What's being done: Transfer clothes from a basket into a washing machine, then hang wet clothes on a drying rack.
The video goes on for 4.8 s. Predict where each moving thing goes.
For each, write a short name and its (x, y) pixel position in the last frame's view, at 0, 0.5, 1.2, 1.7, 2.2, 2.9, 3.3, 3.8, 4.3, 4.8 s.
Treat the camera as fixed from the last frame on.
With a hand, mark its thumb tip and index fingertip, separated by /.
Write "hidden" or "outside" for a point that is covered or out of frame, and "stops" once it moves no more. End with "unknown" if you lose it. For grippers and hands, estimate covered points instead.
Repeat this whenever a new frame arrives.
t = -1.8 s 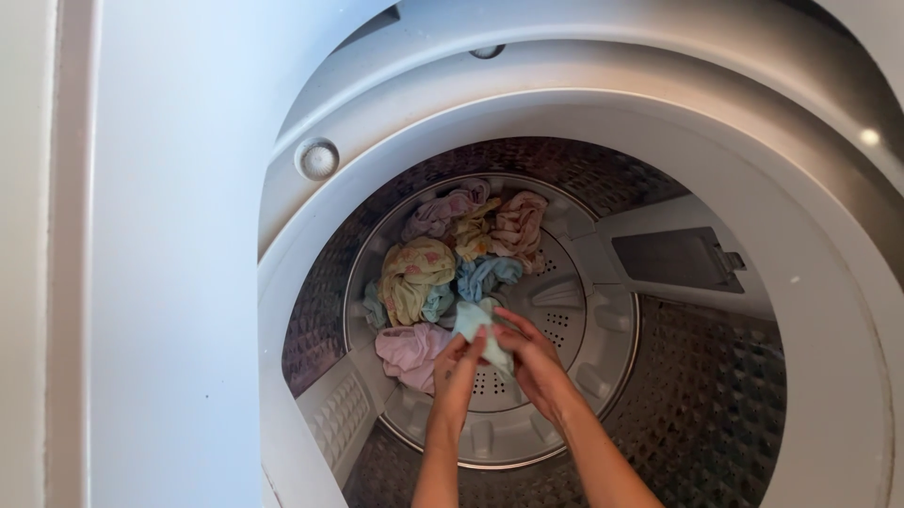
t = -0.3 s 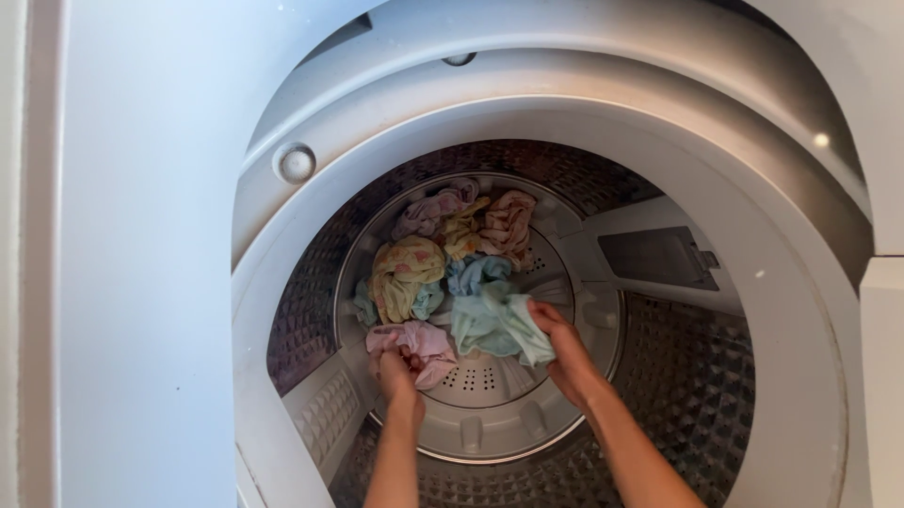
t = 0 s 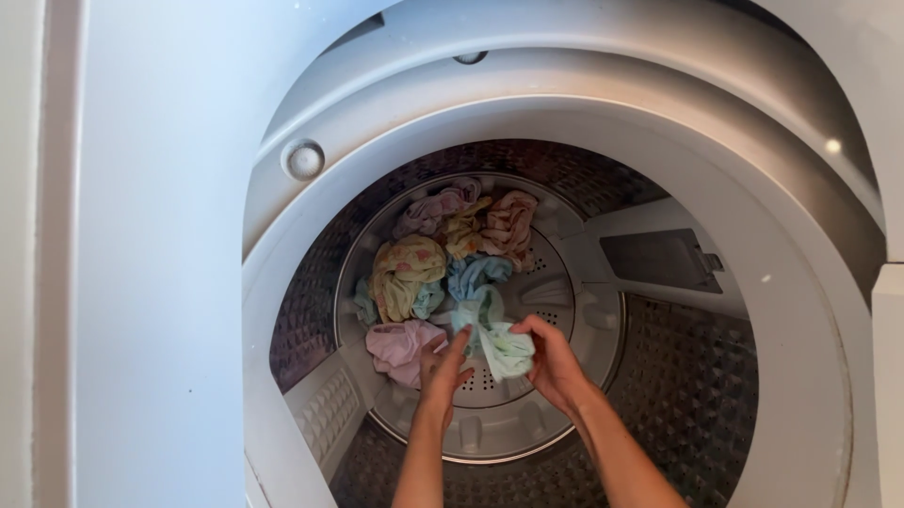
mint green underwear: (494, 341) (505, 369) (474, 346) (489, 315) (476, 339) (467, 347) (468, 328) (473, 338) (491, 323) (494, 311)
left hand: (465, 331)/(442, 336) (487, 360)/(462, 333) (497, 349)/(440, 326) (479, 324)/(479, 331) (437, 315)/(442, 318) (418, 314)/(423, 332) (431, 311)/(437, 320) (393, 335)/(393, 346) (483, 332)/(457, 326) (457, 325)/(456, 310)
right hand: (520, 324)/(507, 329) (494, 353)/(484, 361) (495, 339)/(491, 334) (490, 326)/(509, 305) (485, 337)/(480, 314) (506, 331)/(518, 350) (508, 308)/(495, 312) (521, 308)/(522, 337) (510, 314)/(518, 303) (561, 295)/(543, 297)

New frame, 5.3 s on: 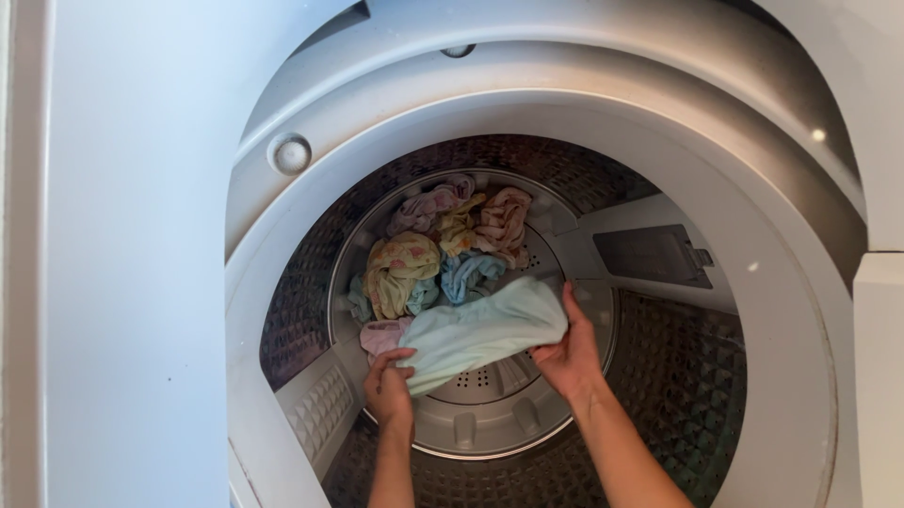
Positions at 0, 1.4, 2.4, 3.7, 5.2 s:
mint green underwear: (483, 330) (484, 319) (483, 319) (563, 353) (622, 387)
yellow patterned underwear: (401, 271) (397, 268) (396, 257) (507, 305) (585, 334)
left hand: (405, 373)/(410, 354) (442, 256)/(422, 261) (449, 264)/(423, 250) (509, 349)/(493, 320) (575, 308)/(559, 253)
right hand: (567, 288)/(541, 296) (508, 273)/(499, 270) (494, 280)/(492, 268) (580, 265)/(561, 269) (623, 275)/(590, 283)

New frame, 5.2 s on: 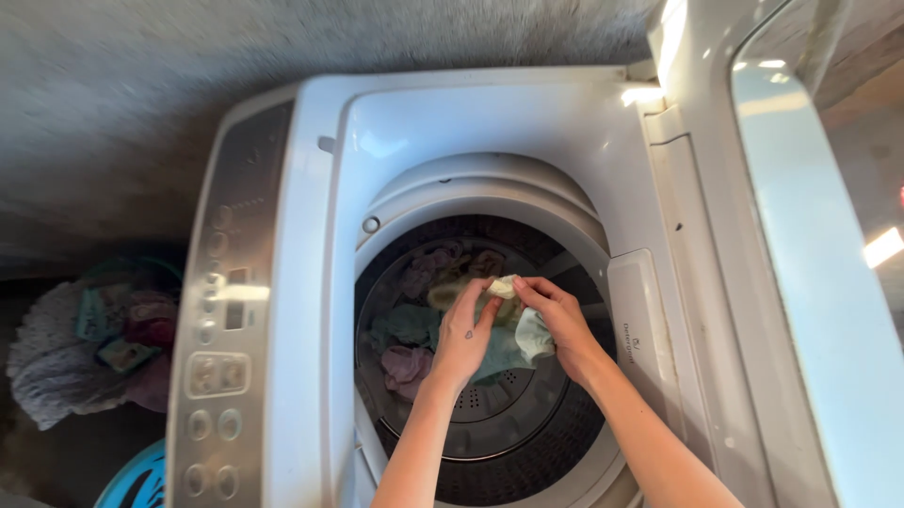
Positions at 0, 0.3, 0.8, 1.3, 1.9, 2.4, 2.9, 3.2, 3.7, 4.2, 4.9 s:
mint green underwear: (525, 339) (510, 339) (531, 308) (581, 329) outside hidden hidden hidden hidden hidden hidden
yellow patterned underwear: (492, 296) (485, 287) (492, 267) (506, 291) outside hidden hidden hidden hidden hidden hidden
left hand: (498, 297)/(492, 274) (490, 298)/(481, 292) (485, 264)/(475, 260) (509, 228)/(497, 209) unknown
right hand: (519, 281)/(509, 289) (500, 327)/(504, 266) (570, 222)/(535, 230) (618, 210)/(587, 175) unknown

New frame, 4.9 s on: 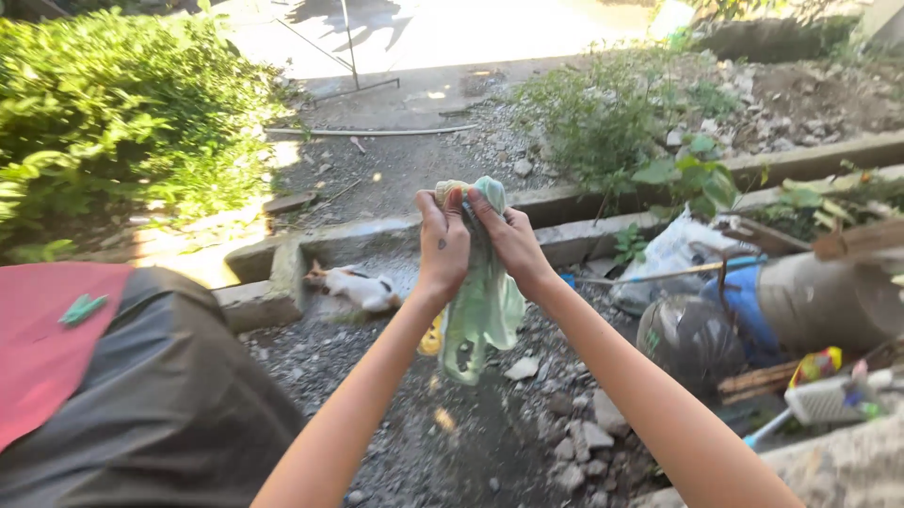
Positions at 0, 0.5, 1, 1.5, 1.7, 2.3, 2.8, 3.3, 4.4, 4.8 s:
mint green underwear: (480, 289) (512, 161) (486, 91) (472, 48) (467, 23) outside outside outside outside outside
yellow patterned underwear: (431, 333) (478, 190) (461, 103) (452, 49) (449, 24) outside outside outside outside outside
left hand: (450, 191)/(448, 198) (490, 96)/(482, 105) (477, 40)/(470, 51) (463, 6)/(458, 16) outside outside outside outside outside outside
right hand: (476, 197)/(460, 213) (505, 95)/(494, 110) (486, 42)/(478, 57) (468, 9)/(463, 23) outside/(458, 0) outside outside outside outside outside

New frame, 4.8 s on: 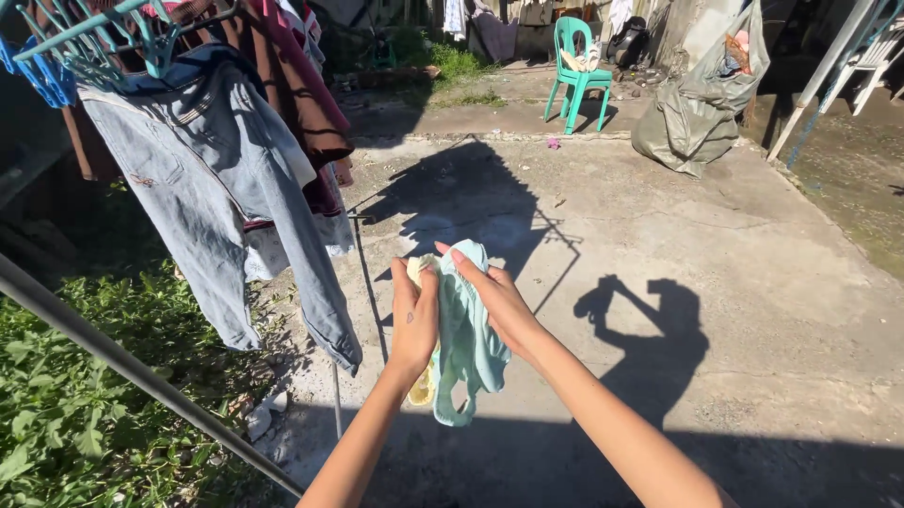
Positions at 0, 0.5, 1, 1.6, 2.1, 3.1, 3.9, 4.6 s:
mint green underwear: (466, 332) (381, 220) (315, 173) (224, 151) (230, 152) (249, 136) (271, 138) (262, 142)
yellow patterned underwear: (424, 370) (351, 261) (273, 215) (198, 205) (199, 203) (222, 189) (241, 182) (233, 192)
teal clip hanger: (92, 35) (92, 35) (92, 35) (102, 3) outside outside (83, 8) outside
left hand: (427, 268)/(424, 274) (326, 157)/(324, 150) (256, 105)/(240, 106) (179, 82)/(156, 84) (172, 75)/(169, 82) (196, 68)/(196, 74) (216, 80)/(212, 73) (210, 78)/(214, 81)
right hand: (458, 257)/(436, 251) (352, 158)/(338, 172) (262, 99)/(228, 101) (188, 40)/(202, 13) (133, 20)/outside (205, 25)/(191, 11) (225, 32)/(211, 24) (228, 45)/outside

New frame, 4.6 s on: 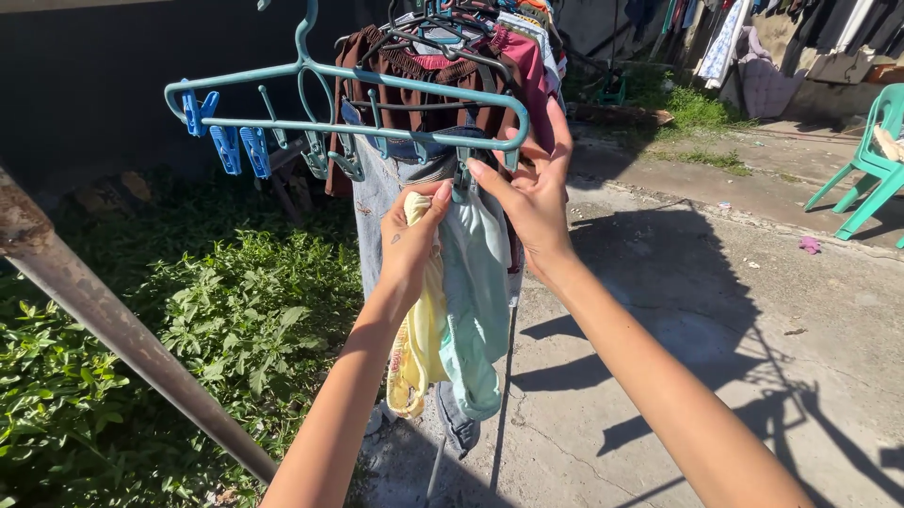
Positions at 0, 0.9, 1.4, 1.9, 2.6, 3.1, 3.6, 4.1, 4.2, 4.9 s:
mint green underwear: (473, 299) (428, 291) stops
yellow patterned underwear: (420, 322) (397, 329) (346, 297) (350, 279) (341, 292) (334, 284) (352, 275) (360, 273) (362, 271) (353, 269)
teal clip hanger: (346, 104) (300, 101) (300, 101) (300, 101) (299, 103) (326, 104) (293, 104) (309, 104) (306, 102) (300, 103)
left hand: (446, 189)/(449, 188) (413, 223)/(409, 210) (299, 189)/(313, 198) (320, 159)/(348, 172) (342, 179)/(349, 185) (298, 174)/(310, 182) (302, 180)/(307, 186) (315, 183)/(323, 185) (310, 180)/(322, 181) (293, 184)/(308, 180)
right hand: (480, 172)/(545, 104) (361, 201)/(367, 161) (346, 192)/(368, 157) (353, 188)/(377, 160) (319, 159)/(322, 153) (337, 144)/(336, 139) (328, 148)/(325, 143) (338, 148)/(343, 139) (337, 147)/(339, 138) (332, 162)/(333, 160)

